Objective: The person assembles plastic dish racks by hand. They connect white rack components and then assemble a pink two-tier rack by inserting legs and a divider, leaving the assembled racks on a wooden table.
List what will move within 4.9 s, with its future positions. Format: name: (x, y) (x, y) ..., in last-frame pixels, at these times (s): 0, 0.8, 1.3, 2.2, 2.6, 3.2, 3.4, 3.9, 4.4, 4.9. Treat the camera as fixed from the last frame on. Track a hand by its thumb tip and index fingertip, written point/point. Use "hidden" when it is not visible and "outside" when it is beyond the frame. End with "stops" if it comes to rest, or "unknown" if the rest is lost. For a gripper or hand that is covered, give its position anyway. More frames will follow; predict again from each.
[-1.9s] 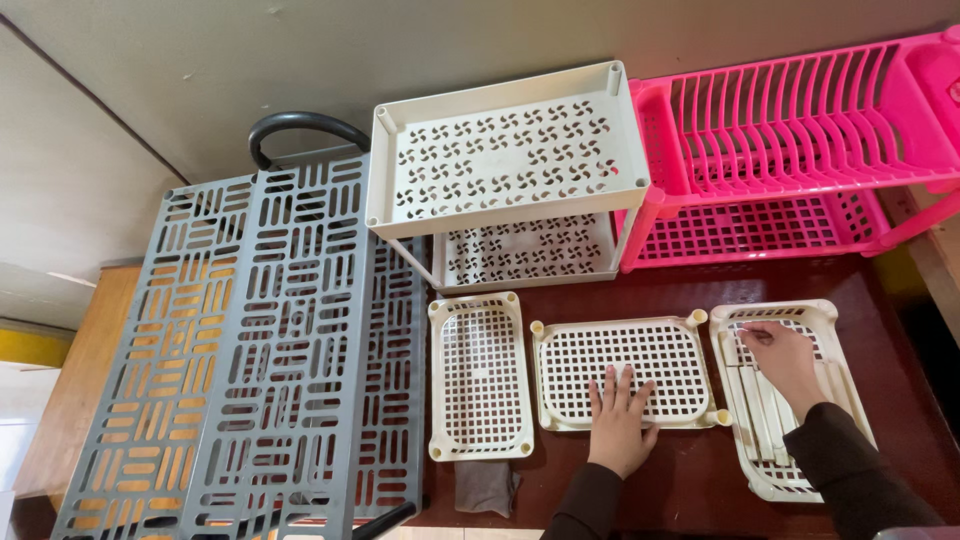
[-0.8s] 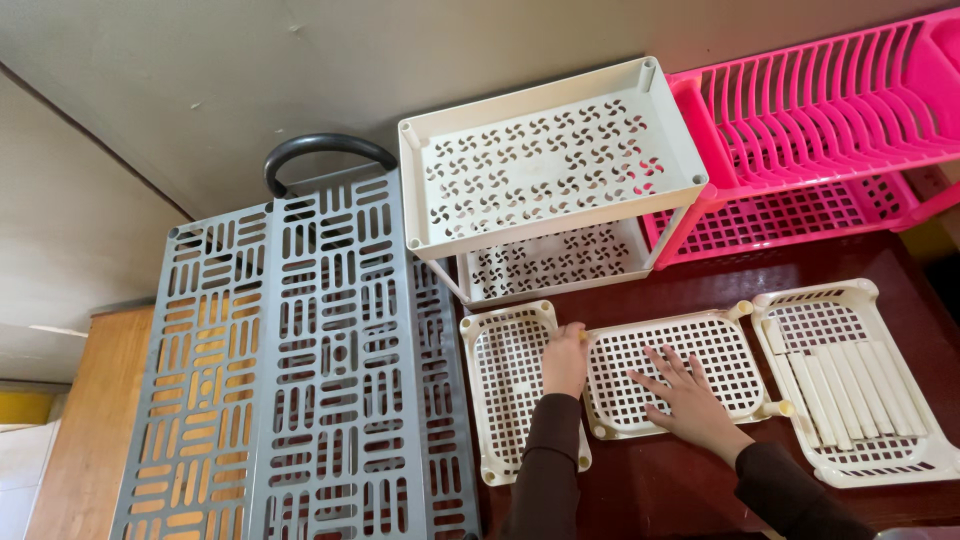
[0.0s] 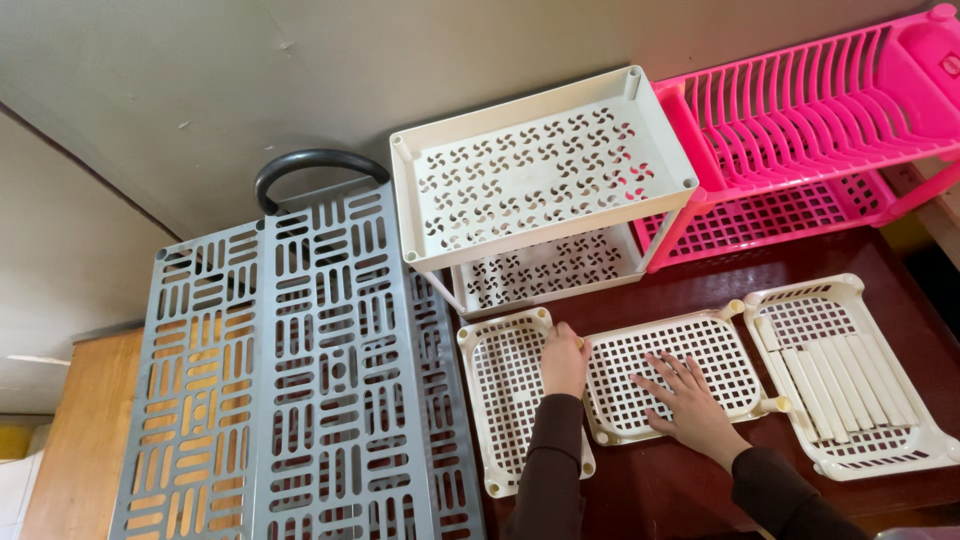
short cream peg leg: (583, 345) (601, 354) (719, 350) (797, 325) hidden hidden hidden hidden hidden hidden
left hand: (587, 341)/(570, 339) (602, 347)/(593, 337) (708, 396)/(687, 357) (742, 408)/(704, 362) stops
right hand: (647, 411)/(630, 374) (650, 403)/(642, 362) (722, 365)/(723, 349) (794, 315)/(798, 307) (743, 320)/(756, 306) (747, 314)/(747, 303) (751, 320)/(743, 301) (750, 321)/(751, 297) (745, 319)/(754, 304) (747, 314)/(756, 303)

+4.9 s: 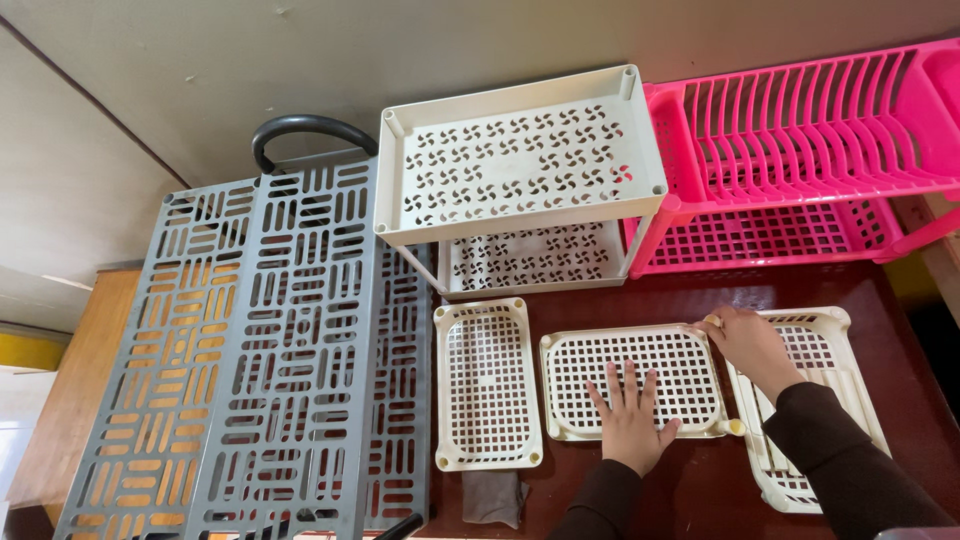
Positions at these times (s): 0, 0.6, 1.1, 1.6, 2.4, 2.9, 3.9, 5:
short cream peg leg: (710, 322) (707, 323) (708, 322) (708, 323) (778, 349) (763, 353) stops
right hand: (703, 328)/(716, 319) (707, 330)/(709, 318) (705, 332)/(716, 318) (709, 329)/(705, 309) (774, 340)/(781, 324) (783, 332)/(788, 322) (717, 445)/(717, 413) (723, 437)/(715, 421)

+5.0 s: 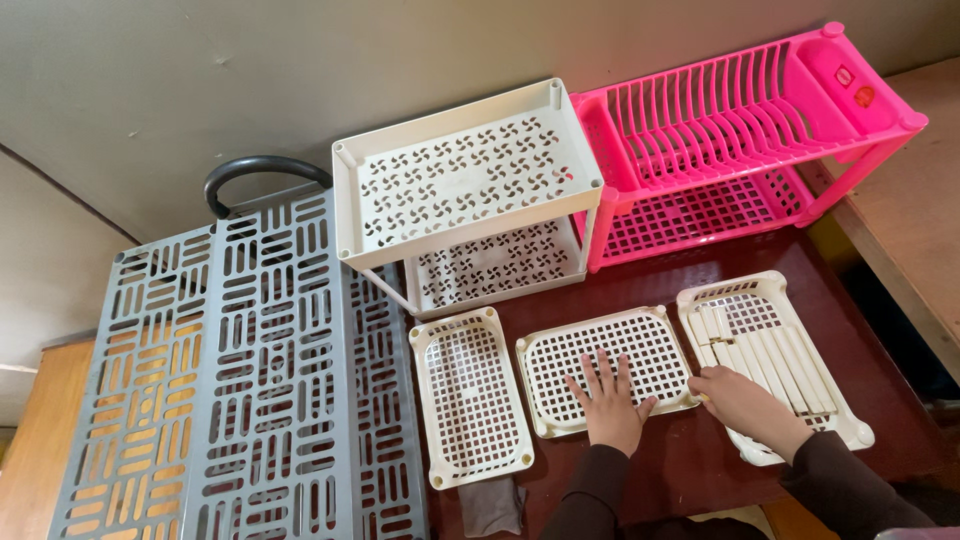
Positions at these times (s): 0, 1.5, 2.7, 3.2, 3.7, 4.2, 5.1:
short cream peg leg: (699, 396) (701, 392) (704, 390) (707, 390) (750, 327) (747, 316) hidden
left hand: (655, 397)/(619, 353) (654, 396)/(618, 353) (656, 394)/(620, 351) (657, 393)/(619, 351) (658, 392)/(620, 351) (662, 392)/(625, 351) (634, 401)/(631, 359)
right hand: (704, 404)/(694, 390) (698, 396)/(703, 387) (702, 400)/(710, 388) (709, 401)/(697, 382) (754, 325)/(743, 303) (742, 306)/(743, 290) (709, 322)/(698, 301)

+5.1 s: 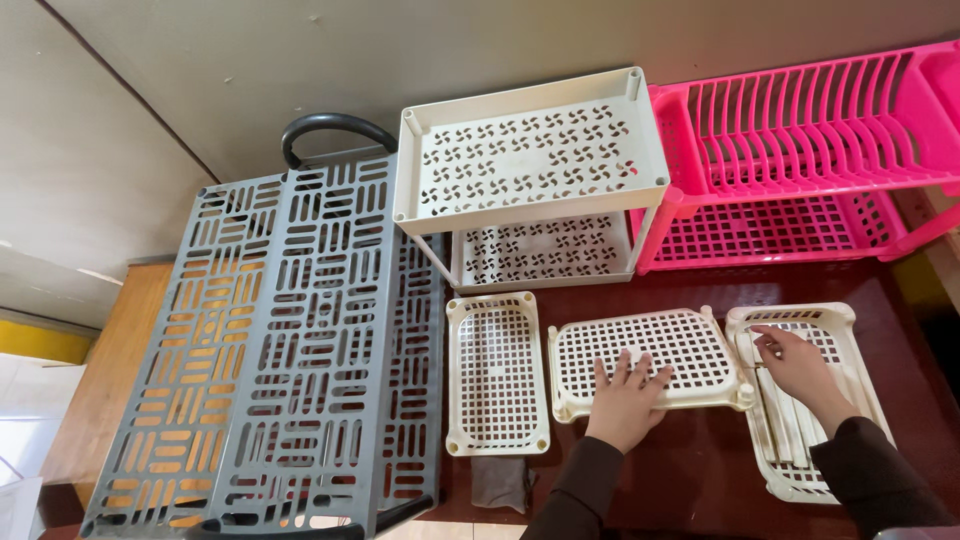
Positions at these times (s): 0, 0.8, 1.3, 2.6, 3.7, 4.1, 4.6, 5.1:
cream lattice tray: (645, 363) (555, 365) (515, 375) (592, 367) (589, 369) (590, 392) stops
left hand: (662, 410)/(667, 368) (520, 354)/(524, 335) (473, 383)/(444, 360) (535, 392)/(516, 343) (527, 395)/(511, 350) (530, 397)/(513, 347) (525, 391)/(524, 337) (522, 388)/(507, 342)
right hand: (758, 346)/(749, 323) (608, 385)/(605, 362) (563, 405)/(566, 376) (641, 401)/(643, 366) (632, 405)/(639, 358) (622, 380)/(643, 331) (622, 360)/(628, 313) (619, 364)/(643, 324)

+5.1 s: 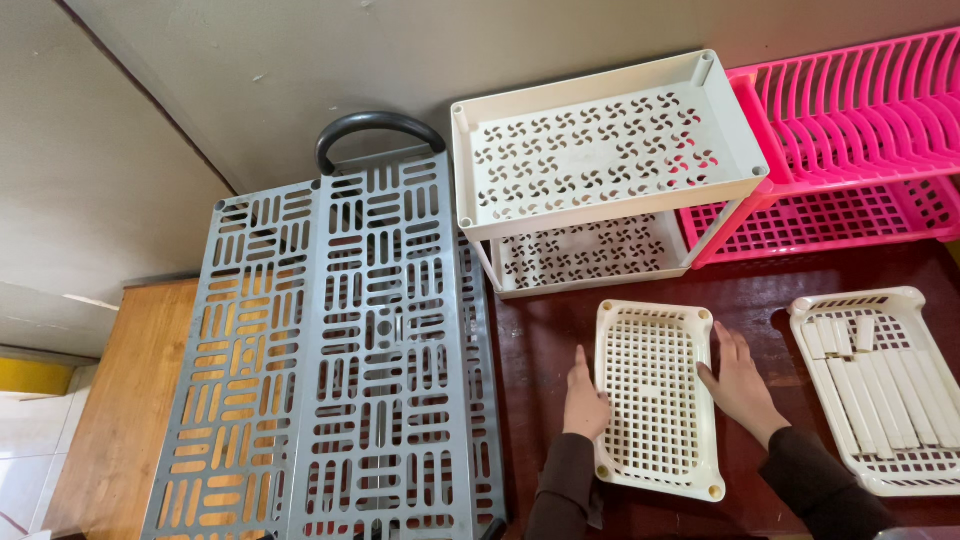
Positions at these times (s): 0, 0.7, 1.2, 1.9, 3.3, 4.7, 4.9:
cream lattice tray: (657, 397) (676, 380) (661, 382) (661, 382) hidden hidden hidden
cream tray holding tubes: (882, 390) (882, 390) (887, 395) (894, 400) (686, 369) stops
left hand: (599, 399)/(575, 351) (639, 395)/(601, 357) (812, 412)/(781, 363) (899, 426)/(836, 380) (650, 386)/(629, 373) (648, 392)/(629, 377) (643, 390)/(625, 376)
right hand: (699, 369)/(722, 325) (736, 369)/(744, 331) (942, 367)/(950, 342) outside (751, 373)/(739, 347) (747, 377)/(736, 348) (744, 378)/(733, 348)

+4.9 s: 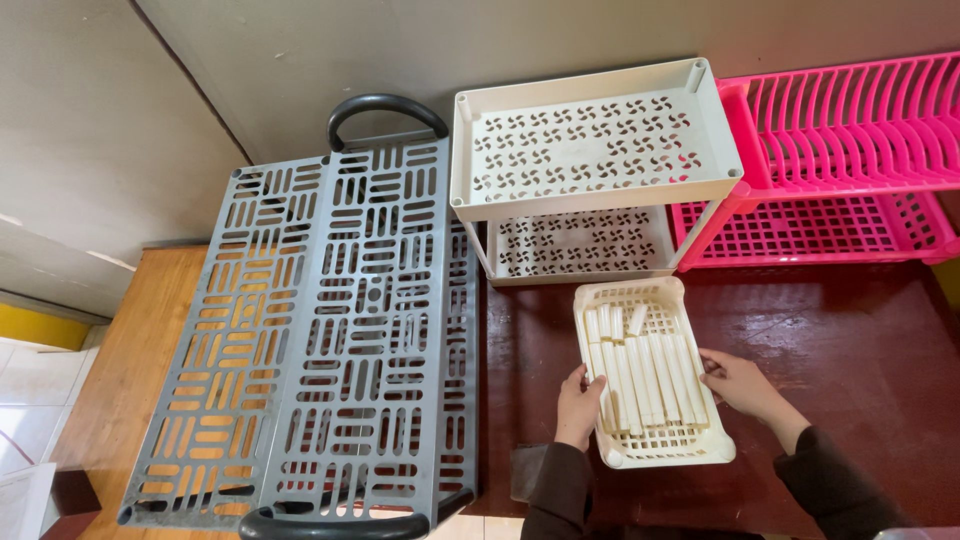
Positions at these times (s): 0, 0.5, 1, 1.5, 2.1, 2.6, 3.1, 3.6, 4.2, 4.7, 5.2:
cream tray holding tubes: (650, 372) (648, 373) (649, 376) (669, 381) (673, 384) (680, 384) (682, 383) (677, 387) (717, 377) (793, 365) (826, 383)
left hand: (602, 377)/(589, 365) (599, 389)/(591, 371) (594, 394)/(571, 363) (607, 378)/(557, 349) (578, 368)/(570, 339) (589, 378)/(560, 367) (604, 368)/(579, 334) (589, 378)/(577, 379) (622, 375)/(605, 368) (685, 365)/(679, 349) (725, 373)/(704, 349)
right hand: (702, 377)/(696, 349) (702, 378)/(696, 351) (701, 379)/(694, 351) (719, 356)/(698, 328) (750, 391)/(744, 348) (744, 350)/(751, 314) (753, 361)/(756, 316) (746, 368)/(753, 350) (797, 367)/(792, 361) (929, 343)/(888, 342) (943, 414)/outside

